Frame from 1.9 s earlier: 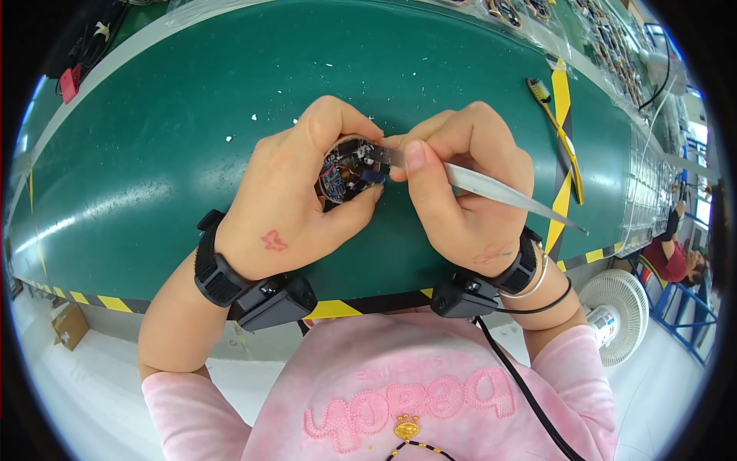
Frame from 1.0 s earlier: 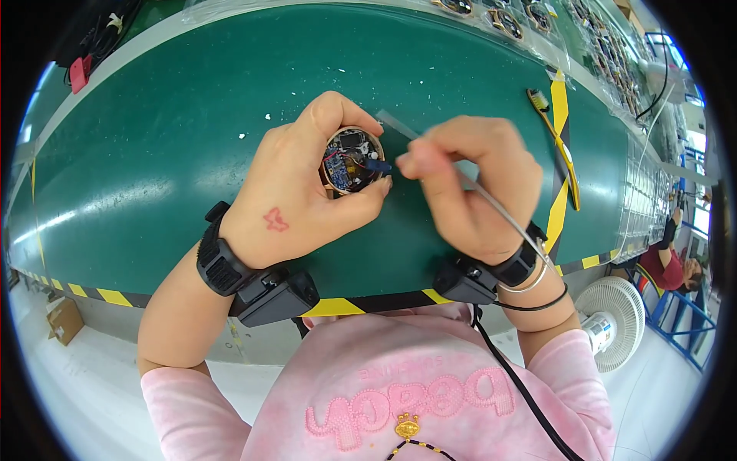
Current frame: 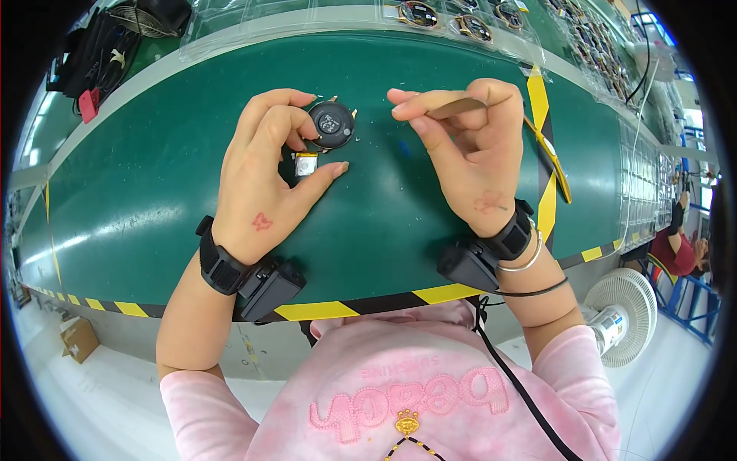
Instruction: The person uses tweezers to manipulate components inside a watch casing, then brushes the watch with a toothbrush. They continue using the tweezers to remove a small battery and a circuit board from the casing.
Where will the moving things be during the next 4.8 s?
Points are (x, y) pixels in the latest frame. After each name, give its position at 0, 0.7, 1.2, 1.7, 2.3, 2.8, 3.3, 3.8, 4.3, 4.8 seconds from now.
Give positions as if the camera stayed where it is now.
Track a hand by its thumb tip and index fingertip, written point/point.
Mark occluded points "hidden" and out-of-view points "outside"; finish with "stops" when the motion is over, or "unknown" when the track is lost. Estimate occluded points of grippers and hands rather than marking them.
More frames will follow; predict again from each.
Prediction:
rose-gold watch casing: (330, 124) (328, 124) (327, 128) (314, 141) (334, 171) (334, 181) stops
metal tweezers: (451, 109) (490, 85) (400, 154) (473, 154) (444, 182) (432, 192) (435, 193) (444, 169) (446, 172) (444, 185)
left hand: (317, 164)/(323, 127) (342, 201)/(341, 193) (322, 154)/(330, 107) (270, 109)/(328, 112) (345, 202)/(331, 129) (344, 206)/(333, 143) (342, 202)/(341, 147) (339, 196)/(352, 153) (338, 199)/(342, 150) (340, 196)/(348, 152)
right hand: (418, 117)/(453, 91) (511, 73)/(499, 57) (381, 162)/(390, 155) (475, 139)/(426, 121) (390, 167)/(385, 140) (378, 174)/(369, 161) (379, 170)/(373, 159) (375, 159)/(374, 158) stops

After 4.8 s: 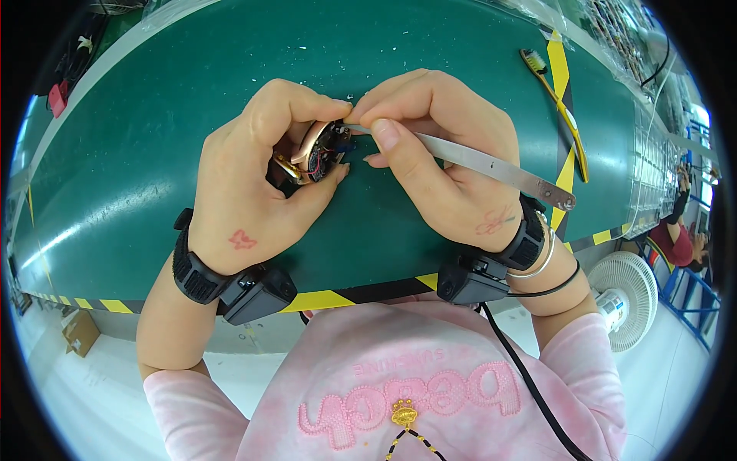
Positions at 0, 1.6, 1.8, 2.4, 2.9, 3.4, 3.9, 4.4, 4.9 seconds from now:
rose-gold watch casing: (321, 151) (321, 148) (320, 148) (321, 155) (319, 150) (319, 140) (317, 140) stops
metal tweezers: (463, 157) (451, 178) (451, 179) (452, 106) (463, 141) (422, 199) (433, 171) (434, 190) (436, 188)
left hand: (331, 167)/(339, 113) (328, 171)/(318, 109) (329, 169)/(321, 109) (332, 174)/(337, 118) (334, 171)/(335, 113) (337, 168)/(327, 105) (337, 176)/(325, 98) (343, 180)/(326, 97) (348, 186)/(321, 90)
right hand: (378, 126)/(371, 119) (363, 140)/(365, 128) (363, 143)/(365, 131) (371, 106)/(366, 115) (376, 125)/(370, 122) (363, 148)/(357, 142) (364, 135)/(363, 129) (363, 141)/(361, 135) (366, 146)/(362, 137)

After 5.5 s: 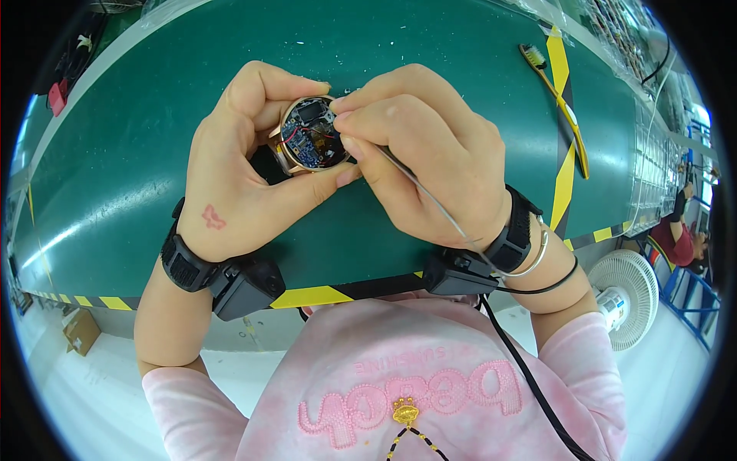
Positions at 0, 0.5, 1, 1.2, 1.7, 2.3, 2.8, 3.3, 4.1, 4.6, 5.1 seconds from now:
rose-gold watch casing: (313, 134) (304, 139) (306, 139) (307, 137) (313, 140) (297, 114) (299, 99) (317, 94) (313, 93) (295, 82) (303, 87)
metal tweezers: (426, 194) (430, 211) (433, 201) (432, 199) (427, 175) (458, 101) (393, 131) stops
yellow toothbrush: (562, 105) (562, 105) (562, 105) (562, 105) (562, 105) (562, 105) (570, 105) (509, 108) (411, 113) (459, 65) (517, 101)
left hand: (342, 174)/(316, 86) (346, 195)/(313, 86) (349, 195)/(312, 81) (348, 192)/(311, 80) (343, 190)/(313, 92) (334, 153)/(292, 66) (332, 132)/(301, 56) (345, 133)/(321, 59) (339, 124)/(304, 60) (326, 115)/(290, 47) (332, 130)/(309, 49)
right hand: (358, 139)/(352, 130) (356, 147)/(340, 140) (356, 146)/(351, 137) (357, 143)/(351, 134) (355, 136)/(348, 124) (410, 82)/(398, 68) (547, 95)/(555, 80) (534, 128)/(523, 120) (457, 121)/(461, 139) (492, 89)/(499, 107) (489, 85)/(493, 70)

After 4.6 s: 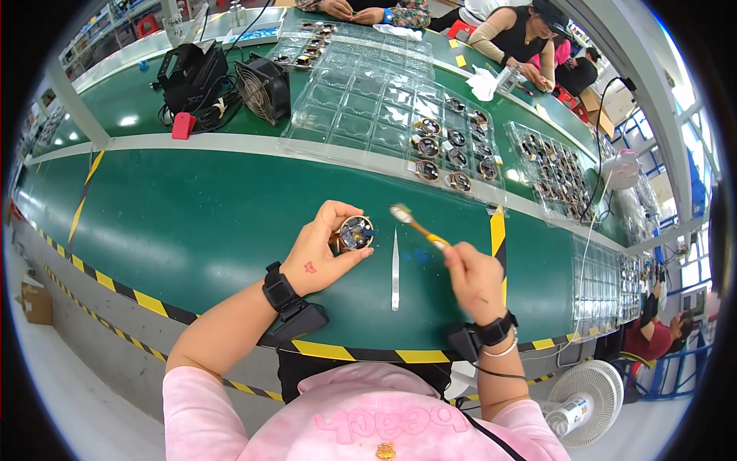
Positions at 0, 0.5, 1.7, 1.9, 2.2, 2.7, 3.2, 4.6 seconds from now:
rose-gold watch casing: (355, 233) (359, 237) (350, 263) (350, 262) (349, 261) (340, 235) (353, 249) (359, 259)
yellow toothbrush: (433, 239) (456, 255) (456, 262) stops
left hand: (365, 254)/(357, 215) (366, 262)/(367, 219) (351, 256)/(356, 259) (350, 254)/(353, 259) (351, 258)/(352, 261) (340, 233)/(343, 237) (356, 251)/(358, 248) (354, 257)/(365, 242)
right hand: (448, 251)/(453, 261) (443, 248)/(444, 240) (367, 260)/(371, 252) (368, 259)/(373, 252) (365, 265)/(374, 259) (377, 254)/(385, 251) (375, 258)/(379, 245) (375, 257)/(381, 252)

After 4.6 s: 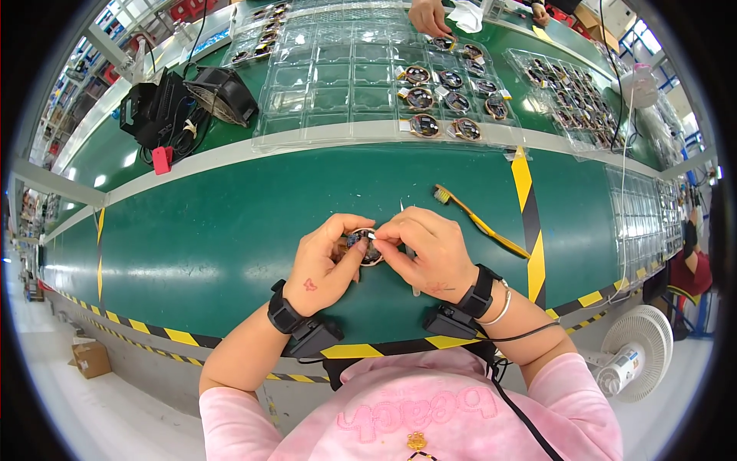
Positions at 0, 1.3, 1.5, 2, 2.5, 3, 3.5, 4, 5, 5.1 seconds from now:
rose-gold watch casing: (365, 247) (367, 251) (367, 251) (365, 253) (374, 250) (380, 256) (376, 260) (371, 267) stops
left hand: (362, 245)/(370, 225) (358, 247)/(371, 230) (359, 246)/(372, 229) (358, 247)/(369, 231) (370, 260)/(373, 225) (382, 282)/(382, 231) (381, 287)/(383, 234) (377, 293)/(382, 241) stops
right hand: (383, 241)/(385, 236) (384, 245)/(381, 239) (385, 247)/(382, 241) (382, 246)/(379, 241) (380, 239)/(382, 236) (382, 239)/(386, 242) (376, 241)/(381, 245) (370, 252)/(373, 254) stops

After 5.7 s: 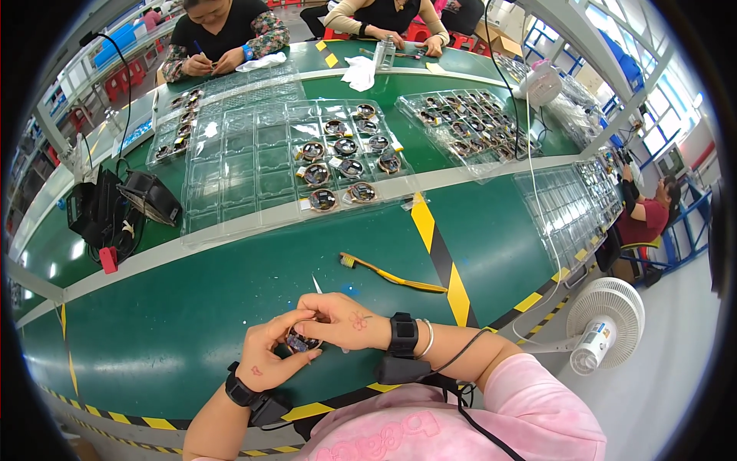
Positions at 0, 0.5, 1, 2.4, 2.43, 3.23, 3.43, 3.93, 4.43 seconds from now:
rose-gold watch casing: (303, 338) (306, 317) (392, 182) stops
rose-gold watch casing: (389, 163) (389, 163) (389, 163) (392, 163) (393, 163) (296, 312) (290, 311) (293, 315) (269, 305)
left hand: (310, 355)/(309, 313) (309, 342)/(293, 288) (304, 335)/(297, 294) (302, 330)/(304, 304) (302, 330)/(305, 304) (298, 323)/(290, 282) (296, 323)/(285, 281) (309, 335)/(298, 290) (289, 312)/(264, 278)
right hand: (296, 327)/(307, 326) (305, 311)/(305, 305) (395, 178)/(397, 171) (399, 156)/(400, 154) (400, 156)/(401, 153) (311, 290)/(308, 283) (312, 301)/(308, 294) (323, 299)/(316, 296) (353, 304)/(345, 303)

